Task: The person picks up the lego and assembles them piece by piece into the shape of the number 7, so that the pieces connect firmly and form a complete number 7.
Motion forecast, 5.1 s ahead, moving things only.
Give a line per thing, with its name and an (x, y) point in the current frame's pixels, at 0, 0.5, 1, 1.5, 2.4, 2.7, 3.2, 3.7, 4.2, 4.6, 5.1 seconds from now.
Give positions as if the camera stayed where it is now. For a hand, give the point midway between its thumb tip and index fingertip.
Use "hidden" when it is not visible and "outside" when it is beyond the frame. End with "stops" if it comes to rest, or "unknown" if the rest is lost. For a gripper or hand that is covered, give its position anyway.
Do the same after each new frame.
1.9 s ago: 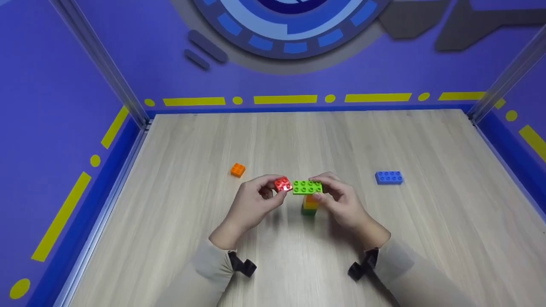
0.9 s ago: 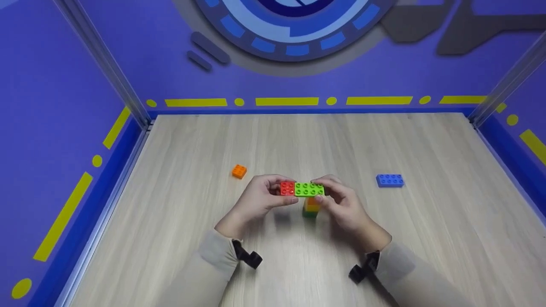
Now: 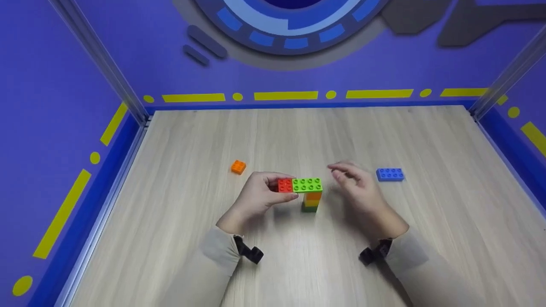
long blue lego brick: (390, 175) (390, 175) (390, 174) (382, 162) (318, 168) (306, 175) (298, 181) stops
right hand: (334, 175) (386, 162) (399, 176) (388, 167) (328, 174) (315, 179) (306, 185) stops

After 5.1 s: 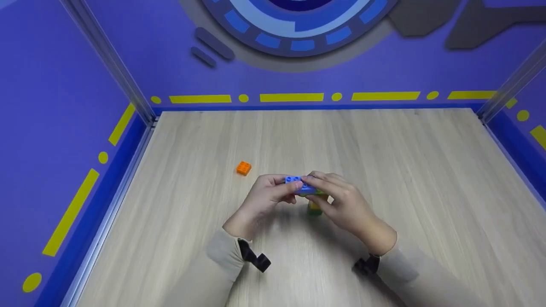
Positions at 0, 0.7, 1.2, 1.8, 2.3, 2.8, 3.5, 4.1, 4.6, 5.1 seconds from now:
small orange lego brick: (244, 168) (244, 168) (244, 168) (244, 168) (243, 168) (248, 162) (270, 156) (300, 163) (317, 174) (323, 180)
left hand: (305, 188) (305, 187) (293, 177) (253, 166) (246, 168) (252, 164) (273, 159) (301, 166) (318, 176) (325, 181)
right hand: (309, 190) (322, 193) stops

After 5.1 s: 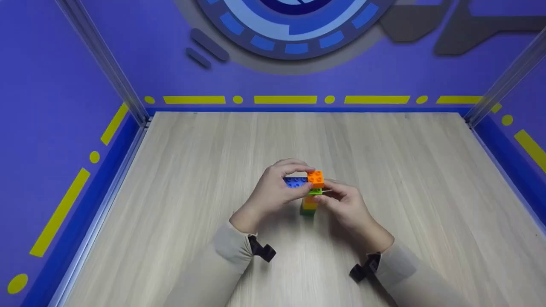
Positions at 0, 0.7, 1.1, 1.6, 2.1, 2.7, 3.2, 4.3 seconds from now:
small red lego plate: hidden hidden hidden hidden hidden (287, 196) (286, 196) (284, 165)
long blue lego brick: (294, 182) (294, 182) (294, 182) (294, 182) (294, 182) (293, 185) (293, 184) (289, 157)
small orange lego brick: (316, 179) (315, 184) (315, 185) (315, 184) (315, 184) (315, 184) (315, 184) (308, 157)
green, yellow and orange lego tower with lime plate: (310, 202) (310, 202) (310, 202) (310, 202) (310, 202) (310, 202) (310, 202) (307, 183)
left hand: (317, 182) (318, 188) (317, 188) (316, 187) (310, 186) (294, 192) (295, 193) (285, 163)
right hand: (316, 193) (317, 192) (316, 192) (320, 187) (318, 186) (320, 186) (319, 187) (317, 172)

